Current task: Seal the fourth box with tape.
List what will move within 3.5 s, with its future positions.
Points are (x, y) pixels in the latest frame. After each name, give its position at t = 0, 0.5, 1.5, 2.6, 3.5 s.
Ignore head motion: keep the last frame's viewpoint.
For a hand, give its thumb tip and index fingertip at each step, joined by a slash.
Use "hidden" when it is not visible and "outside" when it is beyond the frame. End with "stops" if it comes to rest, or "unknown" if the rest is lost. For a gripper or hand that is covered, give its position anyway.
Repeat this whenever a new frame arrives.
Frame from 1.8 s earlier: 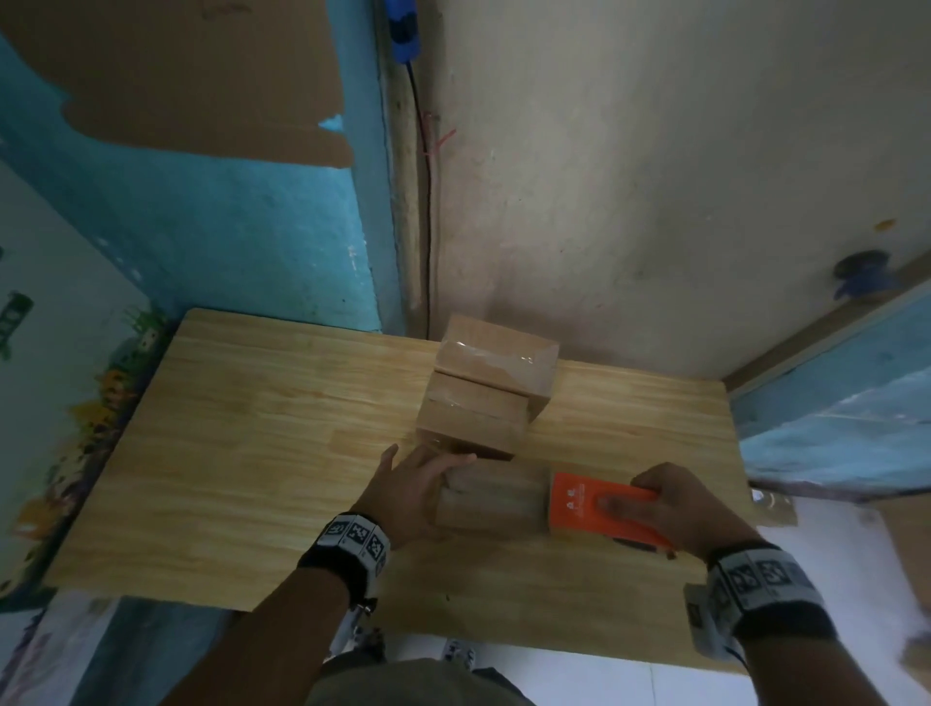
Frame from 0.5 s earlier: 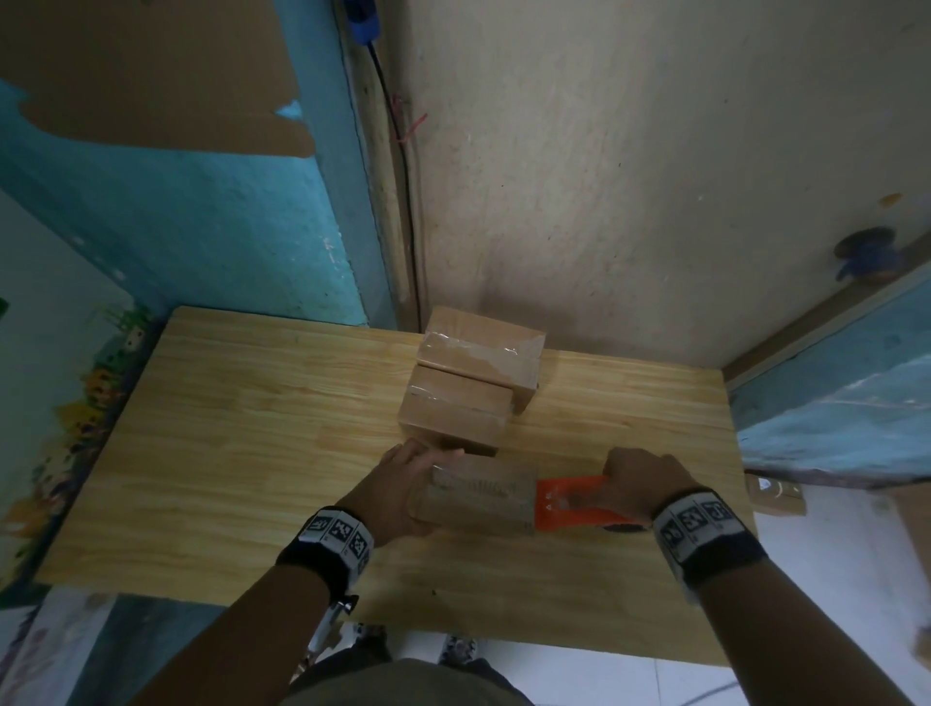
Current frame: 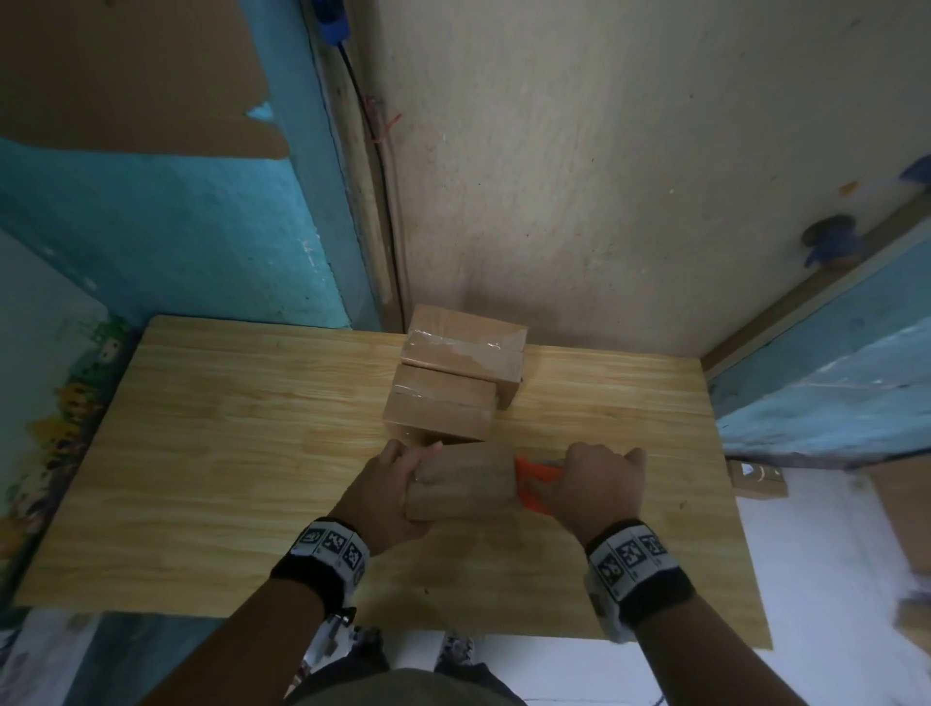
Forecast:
small brown cardboard box: (463, 482) (484, 502) (483, 546) stops
orange tape dispenser: (544, 486) (572, 451) (491, 490) (492, 488) (536, 476)
left hand: (436, 528)/(441, 441) (474, 557)/(448, 483) (430, 463)/(451, 468) (438, 461)/(456, 465) (401, 449)/(407, 443)
right hand: (523, 466)/(569, 485) (579, 423)/(583, 482) (476, 476)/(508, 493) (479, 472)/(506, 489) (526, 453)/(543, 486)

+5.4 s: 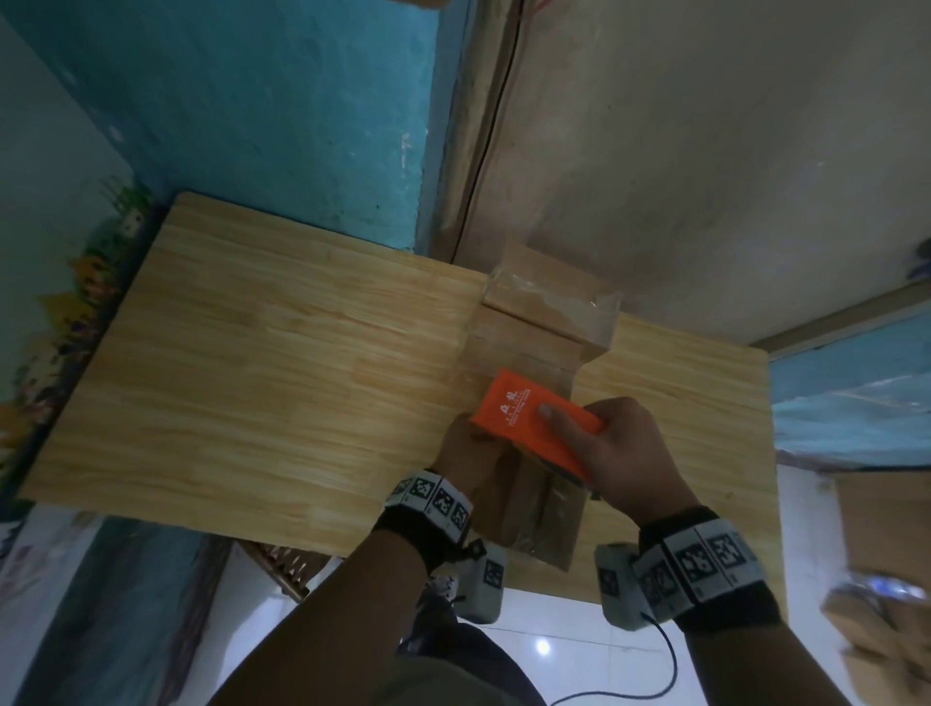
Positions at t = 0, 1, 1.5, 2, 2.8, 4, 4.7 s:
small brown cardboard box: (535, 509) (539, 515) (541, 520) (545, 502) (543, 506) (546, 499) (570, 502)
orange tape dispenser: (538, 425) (547, 431) (551, 436) (643, 501) (664, 535) (630, 505) (632, 506)
left hand: (511, 447)/(511, 428) (499, 566)/(530, 472) (570, 494)/(552, 436) (567, 483)/(552, 434) (557, 484)/(546, 436) (570, 489)/(552, 442) (579, 501)/(576, 438)
right hand: (539, 403)/(575, 458) (548, 410)/(579, 462) (551, 417)/(572, 463) (638, 484)/(649, 522) (656, 530)/(662, 552) (613, 482)/(661, 514) (629, 491)/(659, 539)

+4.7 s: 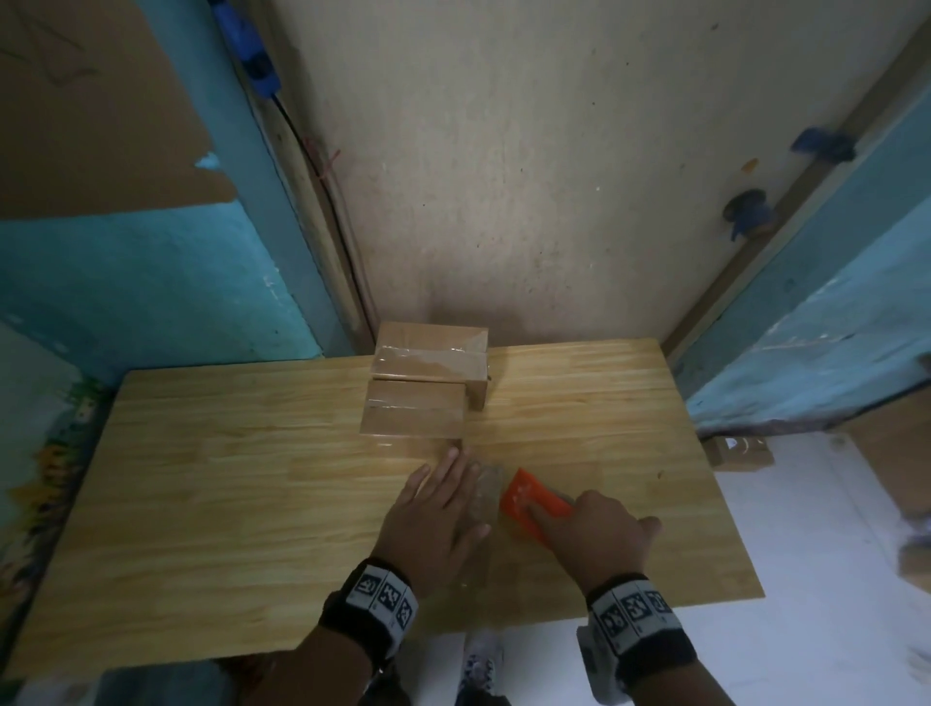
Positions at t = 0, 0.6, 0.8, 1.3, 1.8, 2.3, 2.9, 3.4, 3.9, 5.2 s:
small brown cardboard box: (474, 521) (492, 505) (481, 509) stops
orange tape dispenser: (538, 508) (554, 474) (530, 491) (520, 507) (495, 514) (431, 520) (497, 499) (520, 485) (511, 501) (474, 503)
left hand: (484, 517)/(475, 464) (481, 487)/(477, 437) (445, 434)/(477, 451) (450, 476)/(469, 464) (410, 474)/(443, 472) (380, 507)/(389, 497) (441, 481)/(450, 475) (483, 461)/(493, 458) (453, 488)/(458, 484) (431, 525)/(431, 530)
right hand: (529, 494)/(574, 530) (554, 459)/(577, 508) (528, 481)/(549, 503) (520, 493)/(556, 513) (490, 502)/(524, 521) (410, 504)/(452, 525) (479, 474)/(506, 513) (509, 456)/(537, 505) (500, 482)/(533, 512) (460, 492)/(493, 511)

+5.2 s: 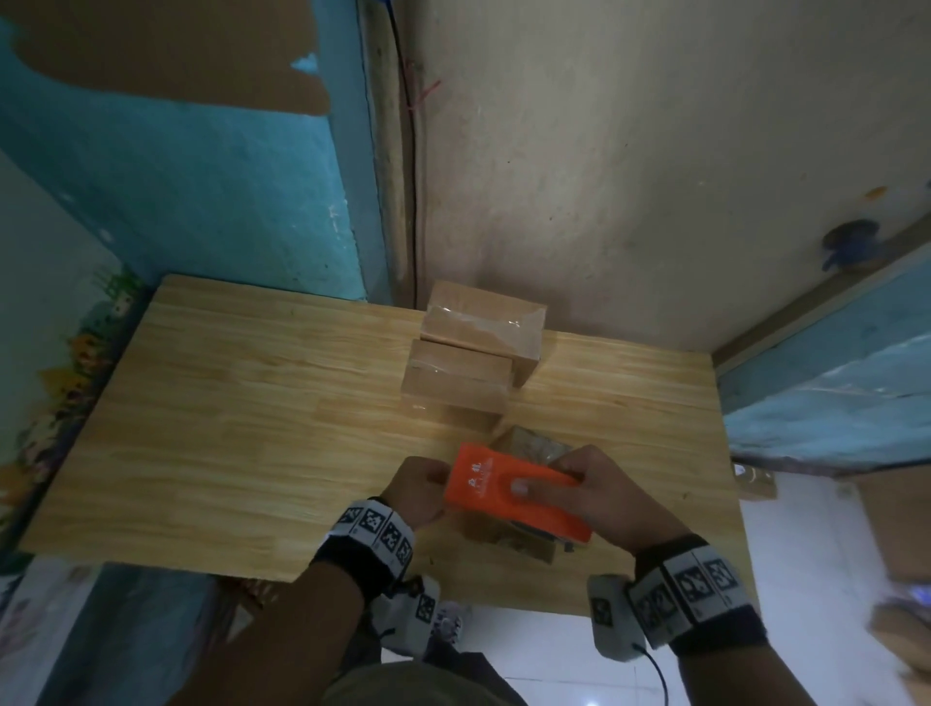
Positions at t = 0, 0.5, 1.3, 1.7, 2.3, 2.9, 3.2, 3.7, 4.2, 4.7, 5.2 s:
orange tape dispenser: (515, 492) (491, 493) (488, 491) (488, 494) (489, 494) (515, 496) (505, 494) (597, 535) (628, 560) (640, 570) (607, 549)
left hand: (451, 496)/(453, 503) (472, 508)/(462, 511) (481, 506)/(473, 501) (503, 575)/(501, 529) (522, 561)/(528, 521) (532, 552)/(532, 515) (514, 555)/(524, 504) (531, 554)/(534, 471) (520, 542)/(525, 464) (512, 533)/(520, 465) (515, 551)/(521, 465)
right hand: (507, 481)/(529, 503) (478, 470)/(510, 497) (477, 471)/(512, 501) (482, 472)/(513, 501) (480, 478)/(515, 505) (508, 479)/(530, 502) (498, 478)/(526, 502) (593, 523)/(613, 544) (627, 556)/(637, 578) (633, 573)/(651, 586) (592, 538)/(617, 549)

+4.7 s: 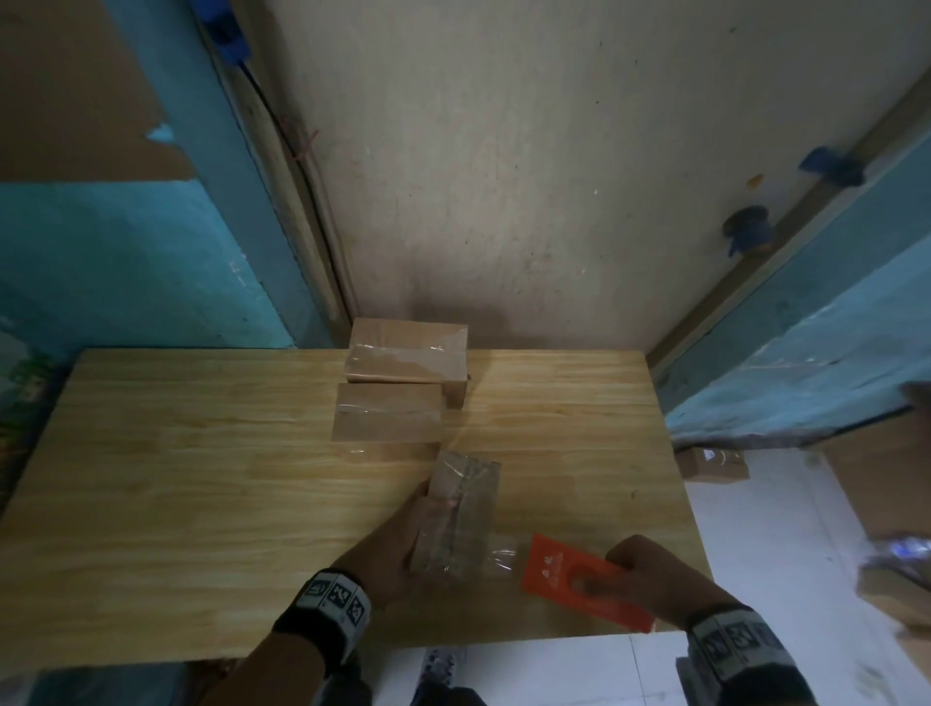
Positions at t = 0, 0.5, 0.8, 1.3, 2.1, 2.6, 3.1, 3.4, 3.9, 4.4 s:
small brown cardboard box: (455, 515) (457, 514) (455, 514) (449, 514) (449, 506) (434, 476) (405, 499) (390, 527) (409, 519) (401, 538)
orange tape dispenser: (585, 582) (551, 566) (537, 557) (503, 542) (492, 552) (515, 538) (522, 525) (508, 519) (484, 490) (403, 498)
left hand: (454, 566)/(454, 494) (457, 584)/(456, 493) (453, 581)/(455, 495) (449, 589)/(451, 495) (481, 533)/(438, 452) (444, 522)/(400, 414) (378, 568)/(349, 498) (385, 565)/(353, 465) (385, 519)/(402, 487) (376, 514)/(389, 483)
right hand: (572, 588)/(602, 596) (531, 558)/(565, 563) (510, 540)/(559, 549) (489, 523)/(527, 560) (479, 535)/(517, 576) (517, 518)/(551, 563) (520, 514)/(546, 567) (506, 513)/(534, 563) (491, 461)/(505, 511) (387, 490)/(426, 500)

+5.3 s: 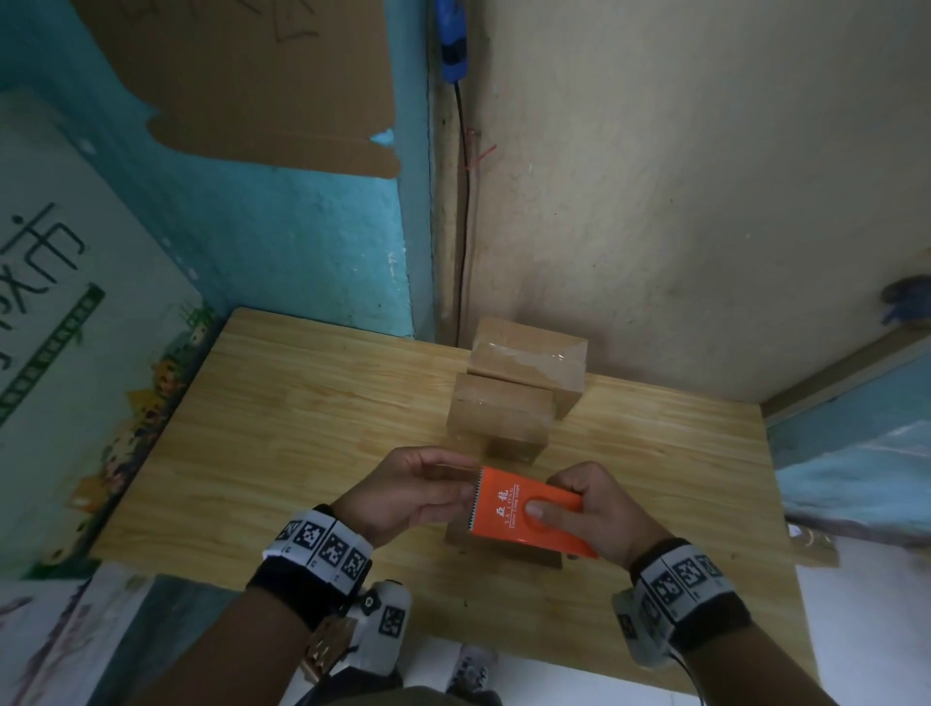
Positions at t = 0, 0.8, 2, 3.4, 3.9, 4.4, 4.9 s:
small brown cardboard box: (502, 547) (502, 547) (502, 547) (513, 518) (526, 519) (522, 530) (527, 525)
orange tape dispenser: (529, 512) (547, 507) (482, 517) (517, 523) (533, 532) (518, 547) (532, 539)
left hand: (468, 492)/(478, 466) (410, 471)/(372, 440) (467, 512)/(466, 518) (485, 549)/(477, 482) (496, 564)/(495, 496) (504, 571)/(510, 495) (494, 567)/(501, 507)
right hand: (527, 503)/(533, 511) (545, 498)/(557, 514) (468, 505)/(515, 520) (509, 509)/(547, 526) (525, 520)/(561, 535) (511, 539)/(530, 524) (532, 529)/(569, 541)

